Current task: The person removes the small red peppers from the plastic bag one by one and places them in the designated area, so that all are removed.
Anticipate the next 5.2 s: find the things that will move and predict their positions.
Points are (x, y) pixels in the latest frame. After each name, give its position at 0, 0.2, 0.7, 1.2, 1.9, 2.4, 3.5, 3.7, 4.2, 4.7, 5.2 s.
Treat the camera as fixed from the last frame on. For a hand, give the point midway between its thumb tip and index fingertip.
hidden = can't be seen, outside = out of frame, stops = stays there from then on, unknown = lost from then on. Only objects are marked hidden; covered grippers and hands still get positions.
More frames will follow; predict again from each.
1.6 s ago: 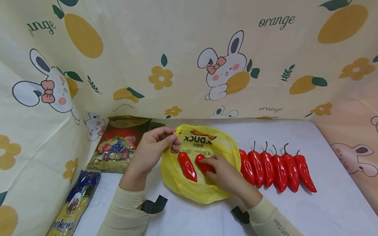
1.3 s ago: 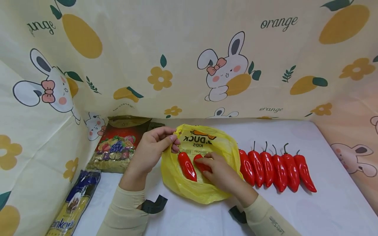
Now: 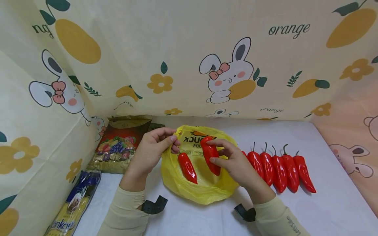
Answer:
small red pepper: (211, 156) (214, 154) (220, 151) (227, 151) (257, 161) (294, 163) (317, 179) stops
right hand: (212, 151) (216, 147) (223, 143) (229, 142) (258, 147) (293, 147) (314, 164) (317, 162) (323, 154) (297, 147) (253, 154)

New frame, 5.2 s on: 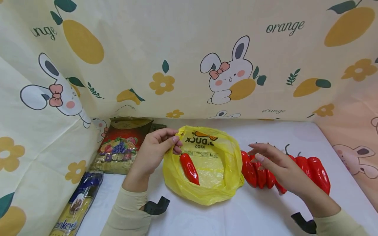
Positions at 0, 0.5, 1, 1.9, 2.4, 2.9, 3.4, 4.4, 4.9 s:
small red pepper: (190, 168) (190, 168) (190, 168) (190, 169) (192, 168) (197, 164) (205, 163) (240, 159) (267, 158)
right hand: (254, 153) (220, 157) (198, 158) (187, 166) (189, 164) (196, 159) (205, 157) (243, 154) (271, 151)

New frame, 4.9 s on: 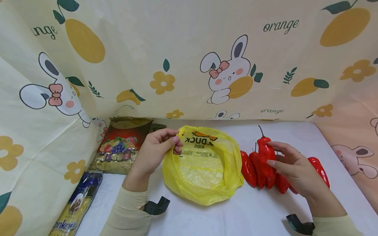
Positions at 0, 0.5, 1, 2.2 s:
small red pepper: (266, 158) (287, 160) (318, 161) (334, 178)
right hand: (270, 151) (293, 152) (325, 150) (336, 165)

